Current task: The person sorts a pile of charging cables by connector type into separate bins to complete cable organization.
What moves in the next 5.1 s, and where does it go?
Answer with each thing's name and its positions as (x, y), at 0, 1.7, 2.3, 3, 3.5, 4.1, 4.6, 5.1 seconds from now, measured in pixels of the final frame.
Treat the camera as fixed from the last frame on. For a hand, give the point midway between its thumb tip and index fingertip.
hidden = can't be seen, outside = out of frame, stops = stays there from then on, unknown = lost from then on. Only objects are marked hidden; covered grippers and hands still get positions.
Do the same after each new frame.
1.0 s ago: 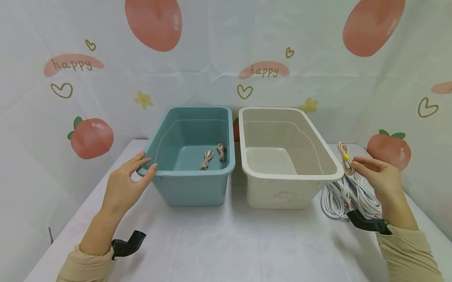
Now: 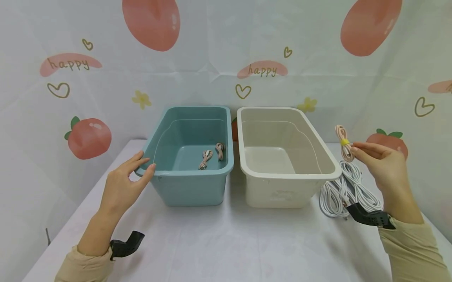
pink cable with yellow tie: (345, 143) (302, 112) (280, 105) (251, 108) (234, 108) (217, 110) (207, 112) (199, 114)
right hand: (353, 147) (308, 114) (284, 106) (257, 108) (239, 108) (220, 109) (209, 109) (201, 113)

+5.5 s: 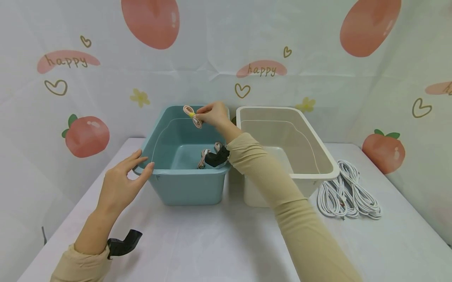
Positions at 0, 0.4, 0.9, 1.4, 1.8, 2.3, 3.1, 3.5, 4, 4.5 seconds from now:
pink cable with yellow tie: (193, 116) (186, 119) (197, 129) (197, 152) stops
right hand: (194, 114) (187, 117) (191, 115) (190, 115) (206, 107) (231, 110) (299, 125) (338, 139) (355, 162) (361, 175)

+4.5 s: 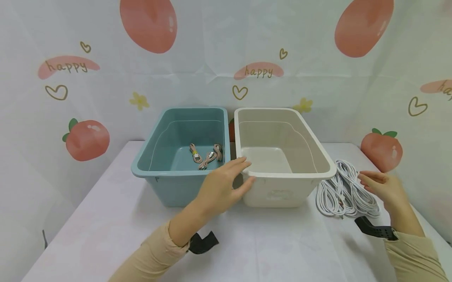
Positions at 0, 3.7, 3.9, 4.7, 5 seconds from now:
slim white cable bundle: (354, 184) (340, 135) (333, 130) (292, 119) (277, 121)
right hand: (358, 174) (351, 137) (345, 132) (304, 117) (286, 116)

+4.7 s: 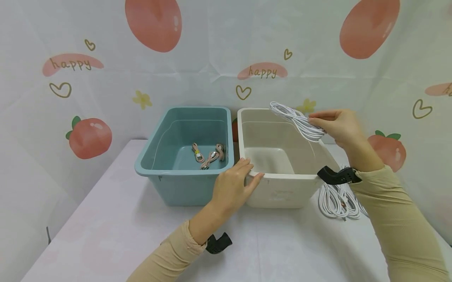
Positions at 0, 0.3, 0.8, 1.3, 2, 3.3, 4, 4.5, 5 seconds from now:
slim white cable bundle: (297, 120) (282, 121) (268, 127) (263, 132) (252, 156) stops
right hand: (308, 118) (290, 117) (277, 122) (269, 126) (264, 121) (318, 133) (346, 159) (338, 179) (337, 188)

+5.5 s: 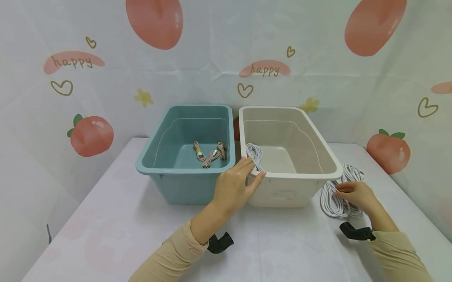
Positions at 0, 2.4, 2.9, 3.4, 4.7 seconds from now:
wide-looped white cable bundle: (336, 193) (352, 150) (354, 139) (350, 132) (293, 123)
right hand: (336, 193) (361, 153) (361, 141) (358, 132) (298, 120)

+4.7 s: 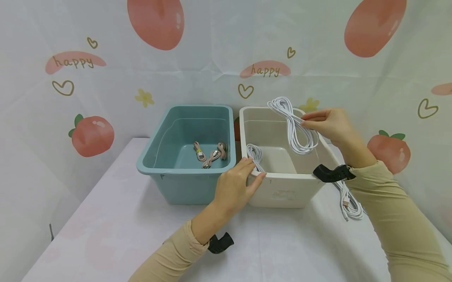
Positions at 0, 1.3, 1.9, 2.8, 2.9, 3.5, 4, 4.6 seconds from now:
wide-looped white cable bundle: (293, 124) (275, 132) (272, 159) stops
right hand: (298, 120) (280, 126) (276, 129) (299, 122) (303, 124) (336, 134) (356, 158) (365, 176)

